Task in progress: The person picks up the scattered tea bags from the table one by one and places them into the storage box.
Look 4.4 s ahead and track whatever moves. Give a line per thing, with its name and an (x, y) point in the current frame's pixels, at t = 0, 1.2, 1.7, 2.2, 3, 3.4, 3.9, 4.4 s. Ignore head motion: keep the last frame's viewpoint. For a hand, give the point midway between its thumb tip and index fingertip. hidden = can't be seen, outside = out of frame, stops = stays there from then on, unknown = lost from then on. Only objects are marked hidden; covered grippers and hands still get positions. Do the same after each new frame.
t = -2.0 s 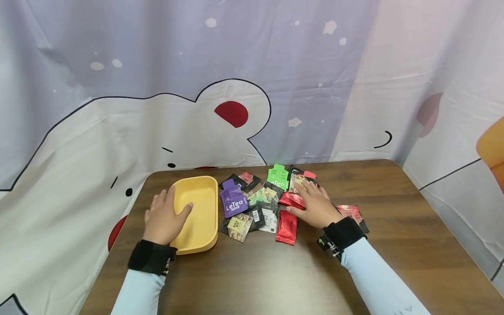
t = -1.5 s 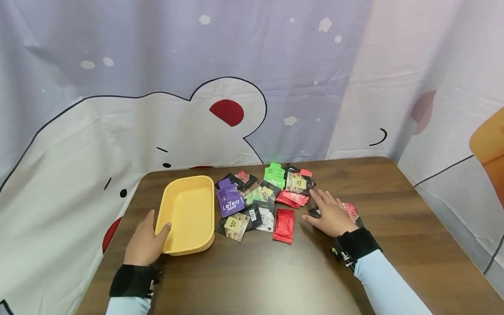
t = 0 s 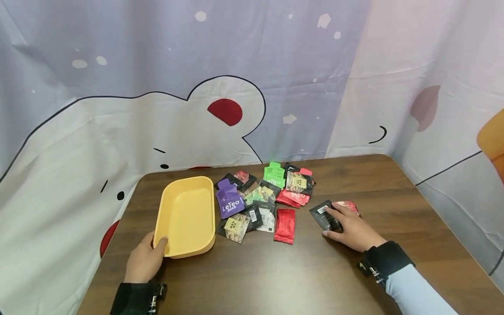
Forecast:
black and green tea bag: (325, 216) (332, 213) (335, 207) (324, 203) (270, 193) (222, 206) (182, 224) (179, 245)
right hand: (326, 222) (336, 215) (339, 208) (327, 202) (272, 193) (223, 206) (180, 225) (175, 235)

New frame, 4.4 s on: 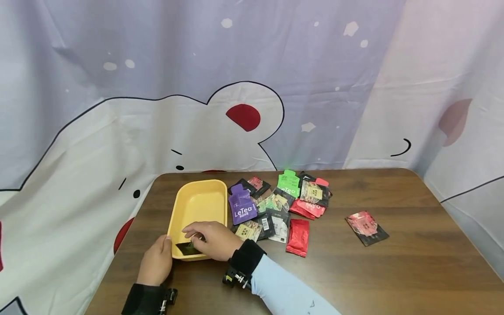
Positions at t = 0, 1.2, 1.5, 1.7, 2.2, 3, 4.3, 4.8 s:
black and pink tea bag: (367, 227) (367, 227) (367, 227) (367, 227) (367, 227) (358, 220) (325, 198) (253, 199)
right hand: (186, 237) (231, 219) (267, 217) (293, 217) (348, 218) (356, 222) (326, 197) (251, 200)

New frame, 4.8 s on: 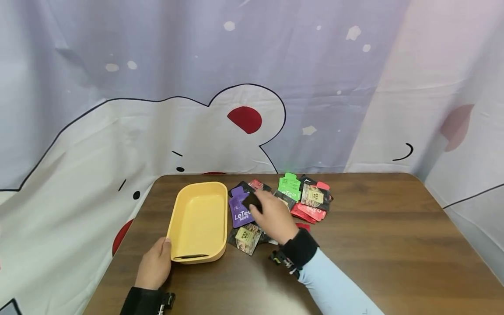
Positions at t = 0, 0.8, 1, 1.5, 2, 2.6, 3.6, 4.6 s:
black and pink tea bag: (253, 202) (181, 226) (183, 227) (199, 242) stops
red foil tea packet: (304, 227) (304, 227) (304, 227) (304, 227) (304, 227) (304, 227) (297, 241) (302, 237)
right hand: (251, 203) (182, 230) (184, 231) (180, 230) (195, 223) (250, 220) (291, 245) (300, 238)

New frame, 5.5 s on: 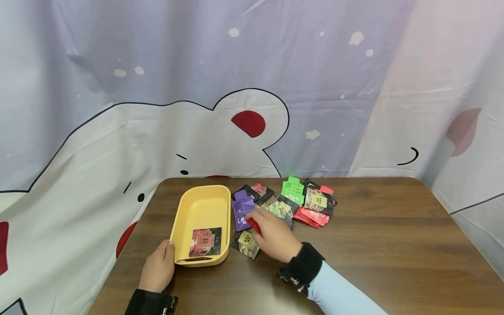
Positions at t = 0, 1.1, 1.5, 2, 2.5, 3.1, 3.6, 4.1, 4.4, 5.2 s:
red foil tea packet: (254, 225) (193, 232) (210, 235) stops
black and yellow tea bag: (318, 200) (318, 200) (318, 200) (318, 200) (318, 200) (316, 201) (314, 201) (314, 201) (315, 197) (314, 191)
right hand: (250, 227) (187, 236) (181, 238) (193, 231) (239, 209) (300, 195) (314, 202) (316, 201) (318, 198) (316, 192)

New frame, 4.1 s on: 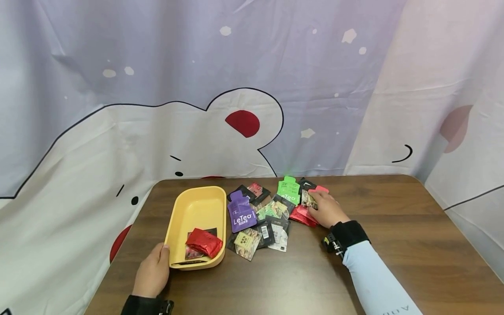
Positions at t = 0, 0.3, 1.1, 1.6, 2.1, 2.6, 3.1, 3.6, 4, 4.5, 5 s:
black and yellow tea bag: (310, 200) (311, 197) (310, 190) (296, 187) (287, 189) (266, 193) (237, 202) (203, 219) (184, 232) (183, 232) (189, 236)
right hand: (312, 200) (314, 198) (312, 192) (298, 189) (287, 190) (265, 194) (236, 204) (204, 223) (185, 234) (186, 234) (179, 235)

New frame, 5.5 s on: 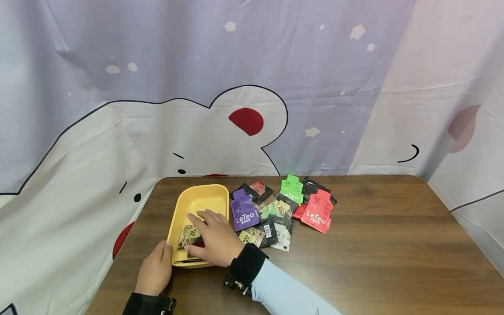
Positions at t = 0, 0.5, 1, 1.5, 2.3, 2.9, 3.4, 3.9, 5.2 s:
right hand: (186, 233) (193, 229) (203, 225) (220, 218) (254, 206) (277, 206) (293, 209) (306, 211) (308, 208)

